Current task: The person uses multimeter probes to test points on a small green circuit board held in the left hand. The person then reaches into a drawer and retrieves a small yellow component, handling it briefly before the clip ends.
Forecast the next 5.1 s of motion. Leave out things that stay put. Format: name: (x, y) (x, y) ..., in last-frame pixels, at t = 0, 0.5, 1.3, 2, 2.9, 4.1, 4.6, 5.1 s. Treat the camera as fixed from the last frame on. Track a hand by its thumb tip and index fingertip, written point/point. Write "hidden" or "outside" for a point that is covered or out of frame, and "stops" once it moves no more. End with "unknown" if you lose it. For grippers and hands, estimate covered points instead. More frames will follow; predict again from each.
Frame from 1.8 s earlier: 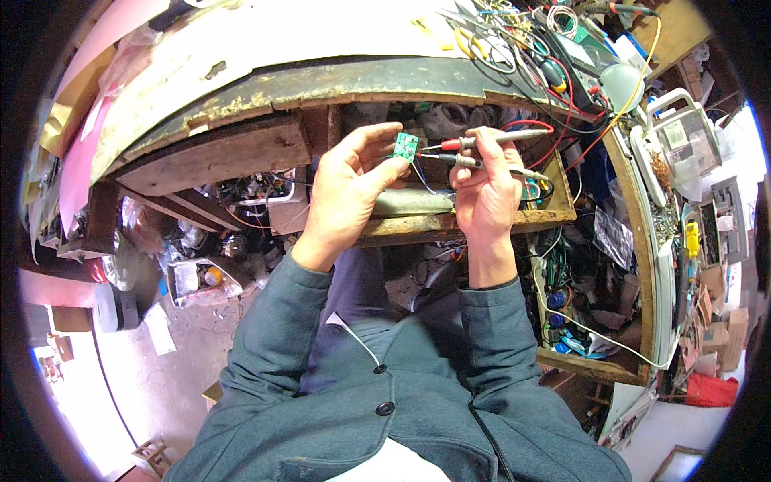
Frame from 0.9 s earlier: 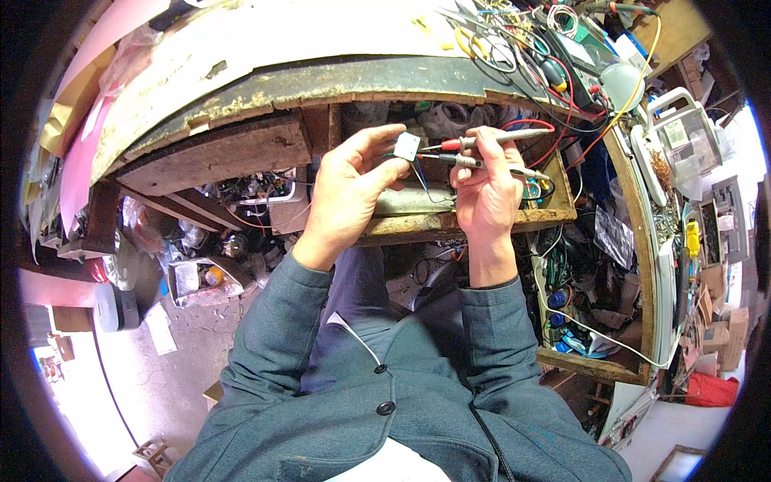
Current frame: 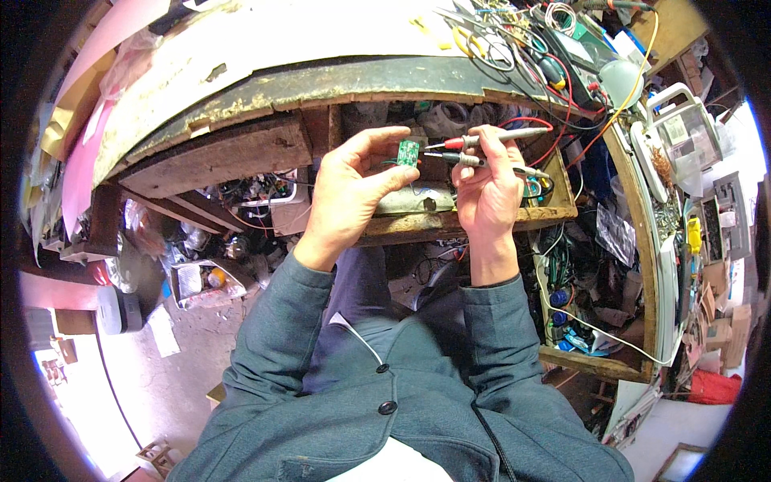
small green circuit board with wires: (408, 152) (408, 151) (397, 138) (397, 137) (401, 144) (401, 146) (407, 151) (409, 154)
left hand: (414, 174)/(407, 132) (410, 169)/(403, 131) (386, 140)/(393, 132) (379, 132)/(396, 142) (389, 139)/(393, 142) (404, 162)/(395, 135) (411, 169)/(401, 140) (413, 171)/(404, 146)
right hand: (491, 130)/(483, 127) (489, 130)/(481, 127) (501, 134)/(491, 130) (506, 133)/(496, 127) (511, 128)/(499, 128) (483, 133)/(474, 129) (469, 133)/(463, 130) (472, 131)/(467, 131)

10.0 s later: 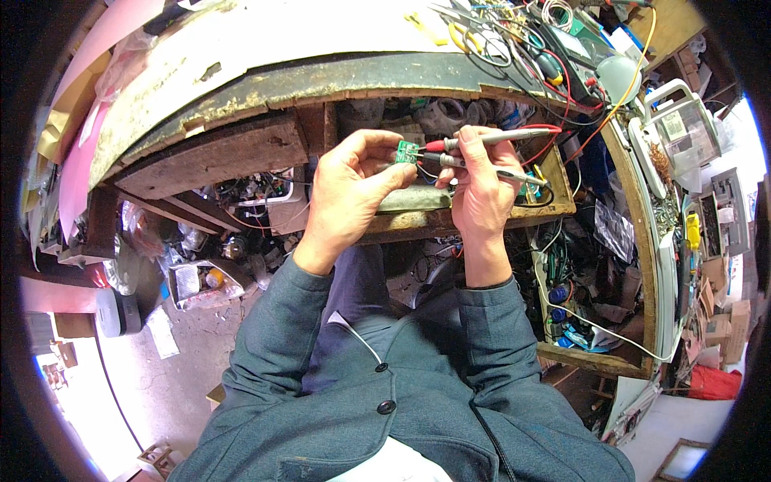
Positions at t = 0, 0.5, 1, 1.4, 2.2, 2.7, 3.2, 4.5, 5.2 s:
pair of red and black multimeter probes: (477, 152) (480, 152) (485, 152) (495, 153) (494, 152) (489, 153) (486, 155) stops
left hand: (410, 169)/(403, 142) (409, 167)/(403, 141) (408, 170)/(401, 131) (403, 180)/(409, 125) (407, 181)/(408, 126) (411, 173)/(406, 144) (393, 166)/(388, 140) (390, 162)/(389, 142) (389, 161)/(386, 142)
right hand: (471, 129)/(463, 129) (474, 130)/(468, 129) (481, 129)/(474, 127) (491, 130)/(486, 130) (490, 130)/(485, 130) (484, 130)/(479, 131) (481, 133)/(474, 131) stops

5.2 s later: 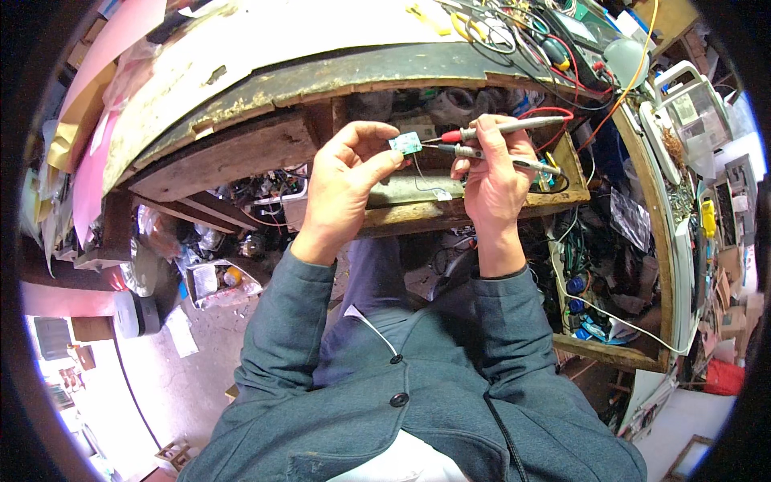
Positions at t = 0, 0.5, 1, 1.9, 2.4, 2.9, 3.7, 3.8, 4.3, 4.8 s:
small green circuit board with wires: (406, 143) (396, 130) (397, 135) (388, 141) (398, 146) (396, 143) (386, 125) (392, 126) (398, 131) (403, 137)
pair of red and black multimeter probes: (492, 142) (493, 143) (487, 142) (481, 143) (478, 144) (473, 144) (488, 140) stops
left hand: (398, 152)/(395, 133) (380, 129)/(389, 125) (382, 125)/(391, 138) (371, 122)/(392, 146) (385, 127)/(399, 151) (378, 126)/(395, 145) (390, 141)/(381, 114) (393, 145)/(384, 114) (402, 150)/(393, 121) (408, 158)/(399, 129)
right hand: (487, 120)/(481, 120) (489, 119)/(482, 119) (480, 118)/(474, 119) (470, 120)/(464, 121) (464, 122)/(461, 122) (457, 124)/(454, 124) (483, 118)/(479, 115) (479, 119)/(475, 116) stops

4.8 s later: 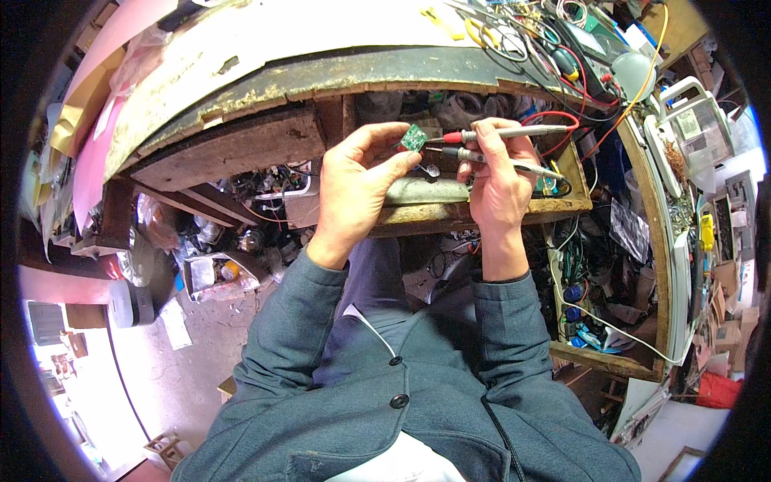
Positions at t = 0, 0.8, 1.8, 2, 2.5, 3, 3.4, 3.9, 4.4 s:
pair of red and black multimeter probes: (493, 147) (484, 145) (481, 148) (481, 149) (481, 149) (483, 149) (483, 148) (482, 148) (476, 147)
left hand: (417, 159)/(410, 130) (420, 164)/(407, 120) (417, 154)/(413, 135) (417, 154)/(416, 138) (417, 154)/(416, 137) (418, 156)/(418, 138) (417, 158)/(418, 139) (419, 159)/(417, 142) (418, 163)/(416, 147)
right hand: (486, 124)/(481, 121) (467, 123)/(462, 116) (441, 135)/(438, 136) (442, 135)/(438, 134) (441, 136)/(438, 134) (440, 135)/(438, 135) (442, 134)/(438, 135) (441, 134)/(438, 134) (434, 139)/(431, 139)

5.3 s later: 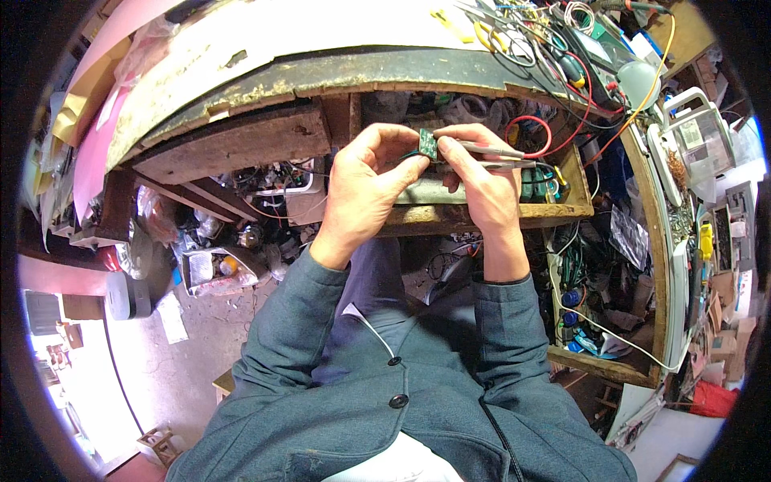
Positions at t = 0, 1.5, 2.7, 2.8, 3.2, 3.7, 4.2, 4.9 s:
small green circuit board with wires: (428, 145) (376, 86) (403, 121) (403, 122) (385, 118) (378, 125) (382, 142) (380, 143)
pair of red and black multimeter probes: (484, 154) (515, 149) (533, 159) (533, 160) (534, 156) (509, 154) (488, 146) (481, 151)
left hand: (423, 161)/(420, 141) (360, 102)/(373, 77) (402, 134)/(404, 107) (403, 133)/(405, 106) (386, 132)/(385, 103) (385, 143)/(377, 104) (425, 148)/(425, 140) (423, 150)/(422, 158)
right hand: (442, 141)/(438, 136) (517, 127)/(507, 123) (541, 141)/(538, 131) (540, 141)/(538, 131) (536, 132)/(532, 119) (474, 131)/(478, 121) (448, 145)/(451, 129) (448, 151)/(444, 135)

